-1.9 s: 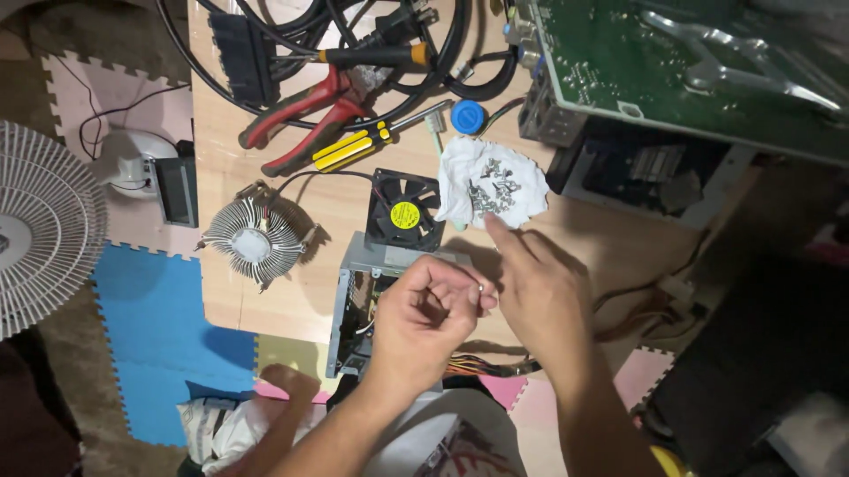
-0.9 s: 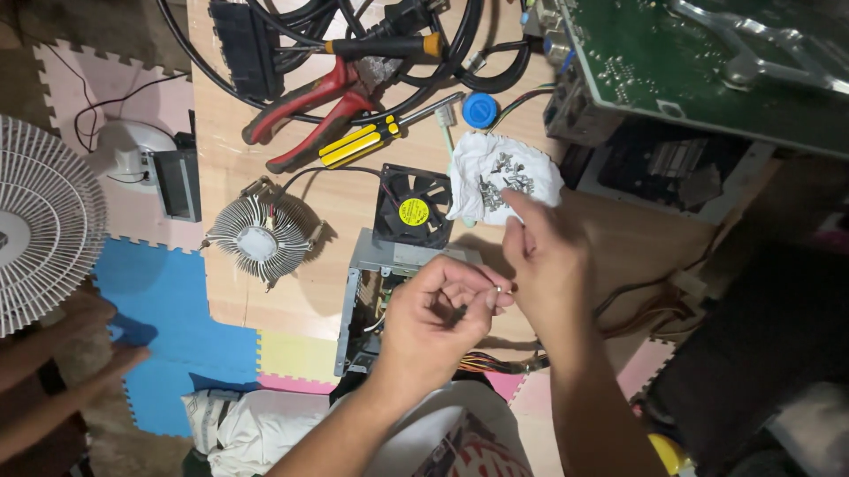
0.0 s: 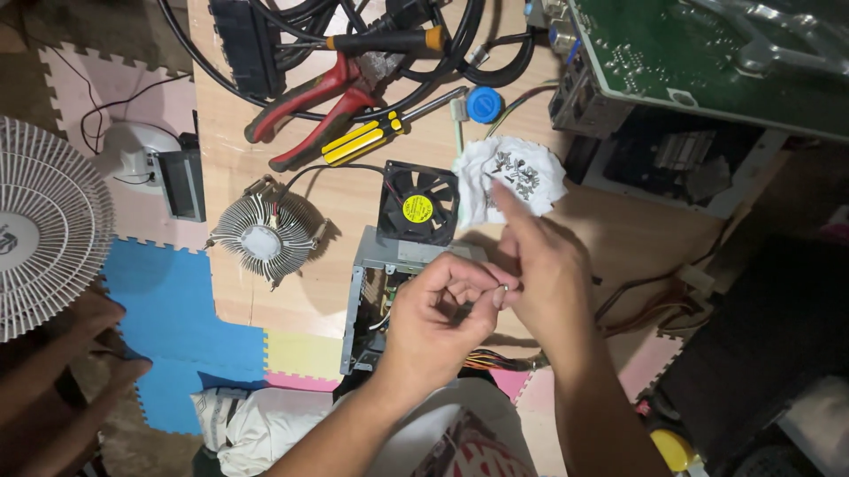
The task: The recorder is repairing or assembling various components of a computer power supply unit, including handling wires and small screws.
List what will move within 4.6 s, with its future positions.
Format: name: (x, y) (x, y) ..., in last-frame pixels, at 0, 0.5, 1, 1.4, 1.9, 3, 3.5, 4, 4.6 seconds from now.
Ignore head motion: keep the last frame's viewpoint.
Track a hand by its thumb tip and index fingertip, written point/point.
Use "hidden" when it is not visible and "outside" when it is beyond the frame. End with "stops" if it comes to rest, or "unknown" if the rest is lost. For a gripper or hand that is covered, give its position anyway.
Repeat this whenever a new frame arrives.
yellow screwdriver with black collar: hidden hidden hidden (538, 299) (570, 354) hidden outside outside (522, 457)
small metal standoff nut: (504, 288) (506, 287) (507, 286) (491, 283) (475, 311) (446, 466) (418, 475) outside (460, 447)
small silver screw: hidden hidden (532, 189) (527, 231) (545, 317) (456, 459) (432, 448) (447, 417) (472, 404)
left hand: (496, 300)/(489, 289) (499, 299)/(491, 289) (498, 298)/(493, 287) (479, 290)/(475, 284) (463, 316)/(455, 311) (424, 471)/(388, 425) (399, 476)/(345, 431) outside (444, 446)/(352, 400)
right hand: (501, 273)/(496, 189) (498, 270)/(490, 198) (517, 187)/(519, 180) (538, 234)/(531, 228) (550, 319)/(568, 306) (460, 452)/(482, 469) (429, 446)/(458, 454) (458, 416)/(469, 411) (483, 406)/(490, 395)

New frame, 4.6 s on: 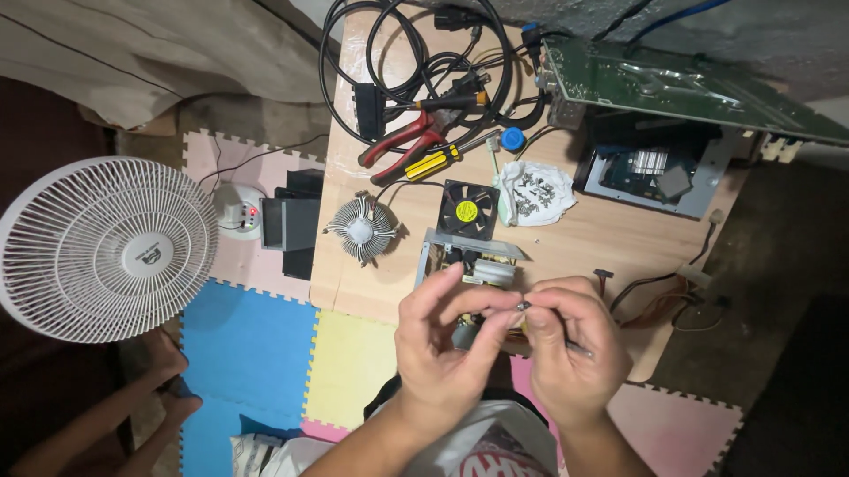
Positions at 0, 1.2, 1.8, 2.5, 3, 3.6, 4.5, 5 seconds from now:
yellow screwdriver with black collar: (562, 341) (558, 358) (559, 370) outside outside outside outside outside
small metal standoff nut: (520, 309) (537, 334) (538, 345) outside outside hidden outside outside
small silver screw: (525, 306) (538, 334) (538, 342) (575, 456) outside outside outside outside
left hand: (508, 322)/(454, 269) (522, 344)/(481, 298) (524, 350)/(483, 307) outside unknown
right hand: (533, 307)/(538, 298) (552, 327)/(541, 344) (556, 335)/(544, 344) outside/(594, 438) outside outside outside/(353, 476) (366, 475)/outside

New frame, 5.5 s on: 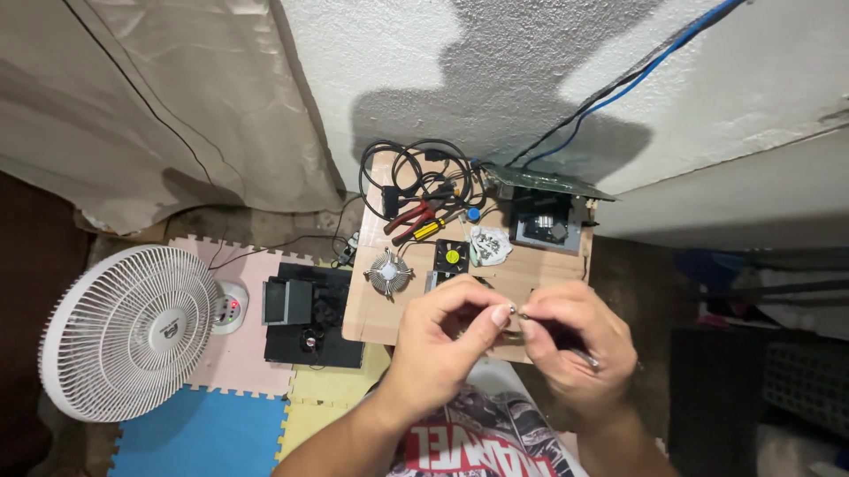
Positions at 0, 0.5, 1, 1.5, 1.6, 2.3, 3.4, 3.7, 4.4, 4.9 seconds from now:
yellow screwdriver with black collar: (576, 351) (569, 349) (579, 353) (589, 357) (591, 359) (593, 365) hidden hidden hidden hidden
small metal standoff nut: (512, 309) (517, 311) (509, 307) (520, 320) (523, 324) (533, 329) (499, 330) hidden hidden hidden
small silver screw: (520, 314) (522, 313) (532, 321) (541, 328) (539, 332) (539, 334) hidden hidden hidden hidden
left hand: (503, 316)/(509, 313) (508, 314)/(517, 317) (501, 311)/(506, 313) (506, 312)/(513, 316) (509, 315)/(516, 320) (523, 326)/(522, 326) (491, 328)/(491, 331) (457, 323)/(458, 326) (384, 351)/(388, 351) (344, 393)/(345, 395)
right hand: (517, 323)/(531, 309) (522, 316)/(538, 306) (520, 324)/(526, 310) (539, 329)/(553, 322) (539, 334)/(552, 324) (538, 337)/(551, 328) (503, 335)/(507, 322) (466, 332)/(464, 319) (391, 358)/(386, 350) (340, 392)/(337, 382)

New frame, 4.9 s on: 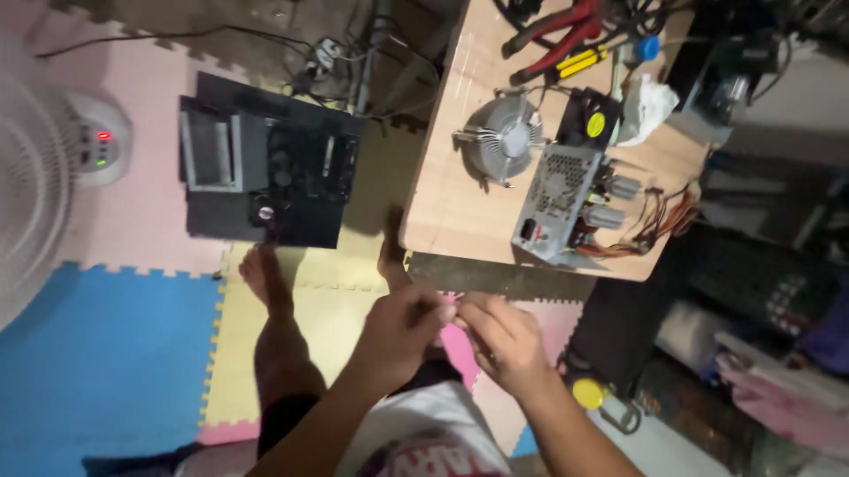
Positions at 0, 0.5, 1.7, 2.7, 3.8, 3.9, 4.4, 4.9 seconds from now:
left hand: (448, 311)/(445, 312) (414, 306)/(410, 310) (472, 337)/(465, 338) outside outside outside unknown
right hand: (457, 317)/(460, 304) (413, 306)/(423, 298) (481, 339)/(484, 330) outside outside outside outside outside

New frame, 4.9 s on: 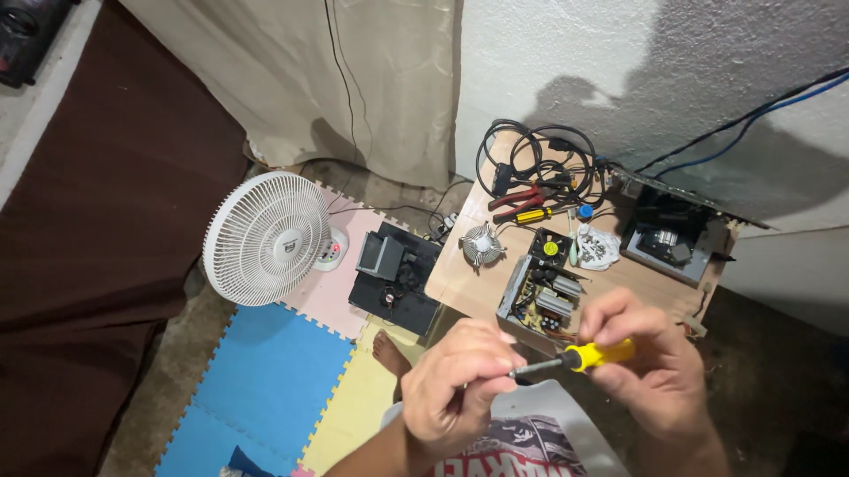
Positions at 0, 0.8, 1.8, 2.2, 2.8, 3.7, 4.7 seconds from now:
yellow screwdriver with black collar: (584, 356) (586, 349) (639, 349) (637, 357) (650, 371) (646, 345) (648, 375)
small metal standoff nut: (509, 375) (517, 356) (589, 369) (592, 375) (601, 379) (629, 393) (601, 368)
small silver screw: (513, 374) (521, 356) (593, 370) (596, 375) (605, 378) (632, 392) (605, 368)
left hand: (517, 379)/(502, 363) (529, 369)/(508, 348) (587, 377)/(590, 355) (589, 381)/(596, 358) (596, 389)/(594, 369) (633, 408)/(631, 380) (597, 381)/(595, 357)
right hand: (599, 371)/(603, 339) (619, 331)/(589, 331) (596, 375)/(595, 367) (597, 383)/(598, 374) (602, 387)/(610, 376) (639, 392)/(620, 385) (607, 379)/(616, 369)

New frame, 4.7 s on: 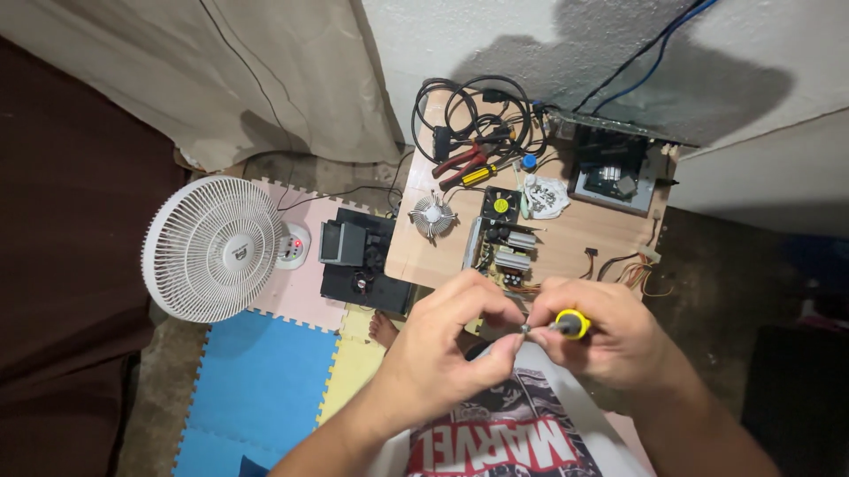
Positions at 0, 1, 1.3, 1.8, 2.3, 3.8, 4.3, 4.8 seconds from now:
yellow screwdriver with black collar: (572, 325) (547, 302) (577, 318) (582, 325) (555, 304) (432, 339) (509, 262) (545, 229)
small metal standoff nut: (523, 329) (495, 319) (496, 304) (503, 311) (482, 291) (359, 318) (435, 249) (470, 225)
small silver screw: (527, 329) (499, 319) (500, 304) (507, 312) (486, 291) (363, 319) (438, 249) (474, 225)
left hand: (516, 345)/(512, 321) (485, 321)/(494, 315) (483, 306)/(495, 301) (496, 314)/(501, 304) (474, 294)/(480, 290) (359, 317)/(358, 315) (433, 245)/(433, 253) (466, 220)/(466, 233)
right hand: (535, 337)/(540, 326) (533, 332)/(537, 305) (582, 336)/(575, 300) (593, 342)/(582, 317) (567, 315)/(566, 293) (441, 349)/(438, 330) (530, 265)/(523, 241) (558, 247)/(559, 227)

